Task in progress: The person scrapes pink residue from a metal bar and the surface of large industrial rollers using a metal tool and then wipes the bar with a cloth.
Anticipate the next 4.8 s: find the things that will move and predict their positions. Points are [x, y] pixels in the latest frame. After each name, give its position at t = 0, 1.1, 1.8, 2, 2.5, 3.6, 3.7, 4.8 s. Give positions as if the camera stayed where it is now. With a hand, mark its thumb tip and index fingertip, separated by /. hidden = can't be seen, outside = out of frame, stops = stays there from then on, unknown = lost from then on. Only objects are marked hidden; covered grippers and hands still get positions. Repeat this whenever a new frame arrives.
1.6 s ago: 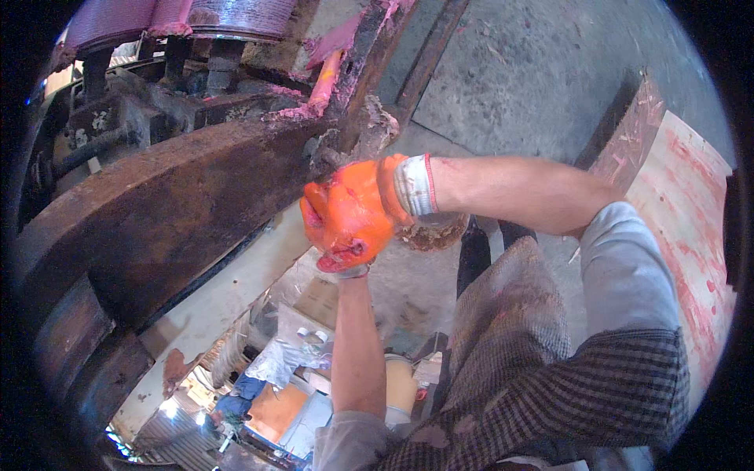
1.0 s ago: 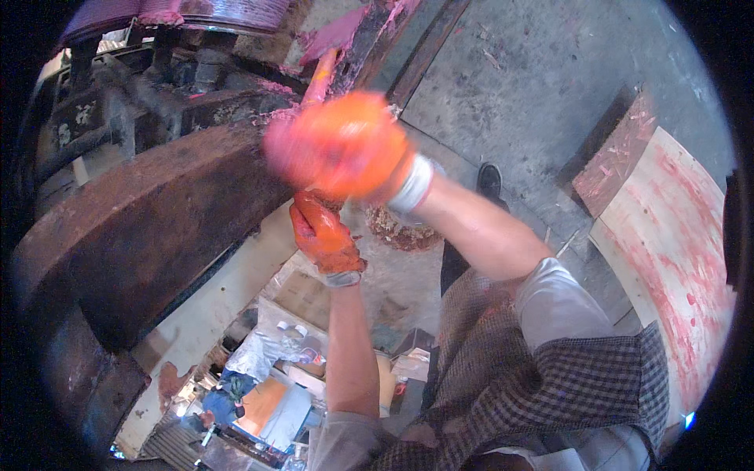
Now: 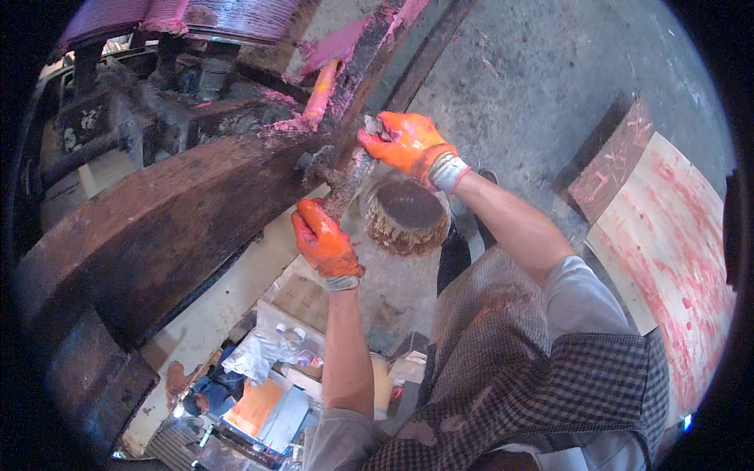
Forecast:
left hand: [304, 202]/[321, 204] [302, 203]/[317, 204] [304, 202]/[318, 204] [308, 205]/[318, 206] [303, 206]/[317, 207] [471, 255]/[450, 232] [480, 258]/[462, 233] outside
right hand: [363, 139]/[381, 136] [363, 136]/[370, 137] [369, 129]/[375, 138] [361, 138]/[365, 136] [378, 126]/[369, 131] [470, 267]/[471, 248] [469, 278]/[467, 258] [710, 129]/[705, 136]

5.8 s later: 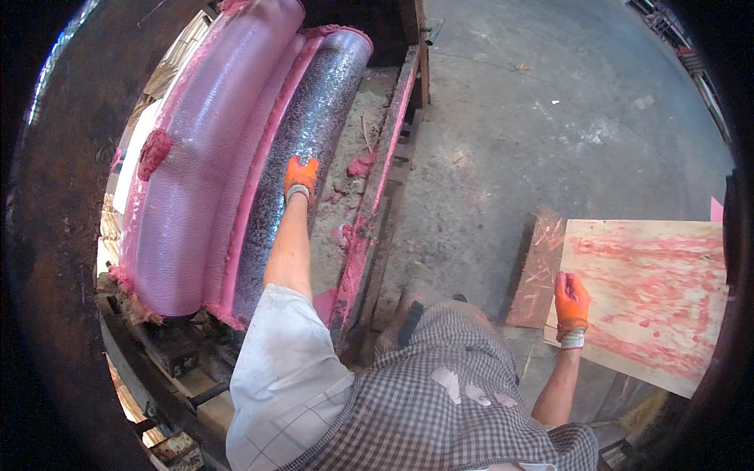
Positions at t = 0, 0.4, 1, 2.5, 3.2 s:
left hand: [311, 162]/[297, 157] [331, 198]/[330, 190] [350, 407]/[351, 405] unknown
right hand: [562, 276]/[563, 281] [546, 267]/[544, 276] [450, 282]/[462, 285] [353, 409]/[340, 411] [343, 418]/[330, 419]

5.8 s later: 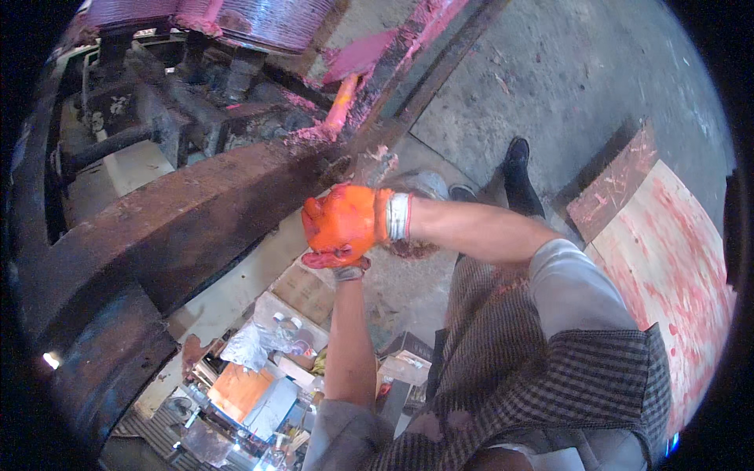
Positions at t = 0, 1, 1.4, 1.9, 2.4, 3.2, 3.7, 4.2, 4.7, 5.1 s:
flat metal scraper: hidden hidden [444, 177] [398, 132] hidden hidden hidden hidden hidden [429, 213]
right hand: [304, 254]/[287, 225] [321, 244]/[322, 232] [478, 92]/[466, 110] [446, 51]/[427, 68] [375, 222]/[361, 209] [315, 283]/[302, 259] [356, 185]/[351, 171] [383, 149]/[382, 140] [361, 150]/[373, 154] [387, 152]/[388, 165]

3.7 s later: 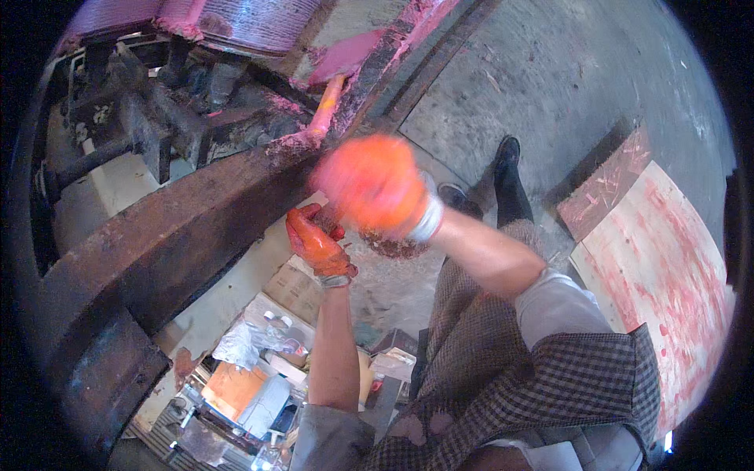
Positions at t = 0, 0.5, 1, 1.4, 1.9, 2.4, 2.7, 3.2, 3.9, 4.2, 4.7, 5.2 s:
flat metal scraper: hidden hidden hidden [414, 220] [403, 222] [399, 229] [410, 225] [411, 222] [412, 219] [430, 208] [469, 184] outside
right hand: [333, 204]/[328, 188] [365, 156]/[365, 146] [343, 157]/[356, 160] [370, 158]/[371, 171] [377, 166]/[375, 173] [379, 164]/[378, 176] [378, 172]/[379, 168] [371, 171]/[373, 162] [379, 172]/[379, 160] [370, 155]/[369, 149] [408, 113]/[410, 133] outside

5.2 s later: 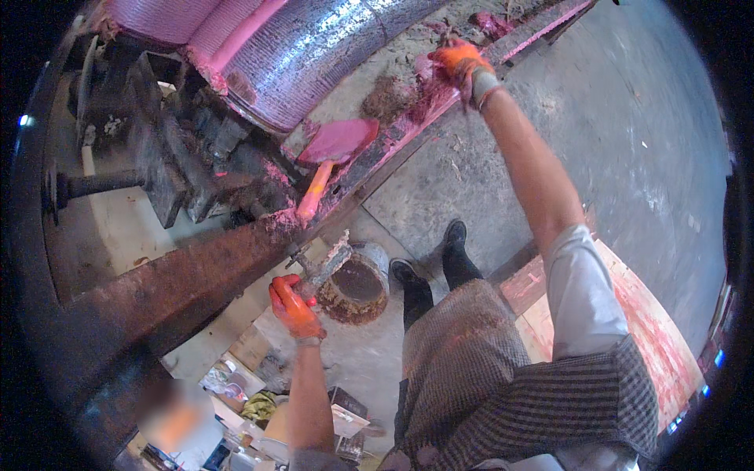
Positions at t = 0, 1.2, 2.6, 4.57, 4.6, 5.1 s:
flat metal scraper: [464, 94] [381, 276] [379, 265] [392, 251] [389, 251] [357, 227]
left hand: [279, 278]/[293, 279] [271, 291]/[283, 288] stops
right hand: [437, 64]/[433, 53] [329, 256]/[324, 253] [321, 248]/[319, 251] [399, 169]/[387, 193] [398, 170]/[384, 193] [404, 168]/[390, 183]

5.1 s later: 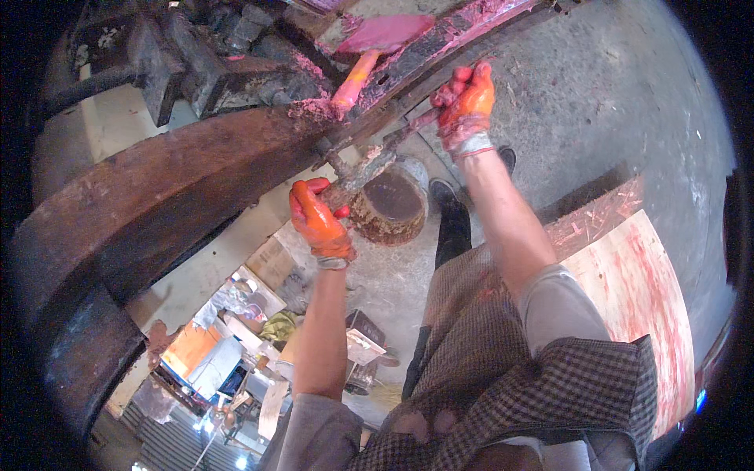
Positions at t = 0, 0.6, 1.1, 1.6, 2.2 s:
flat metal scraper: [418, 122] [469, 88] [407, 128] [421, 115] [430, 119]
right hand: [484, 64]/[466, 77] [537, 63]/[523, 75] [491, 69]/[464, 84] [509, 53]/[485, 71] [551, 61]/[509, 75]

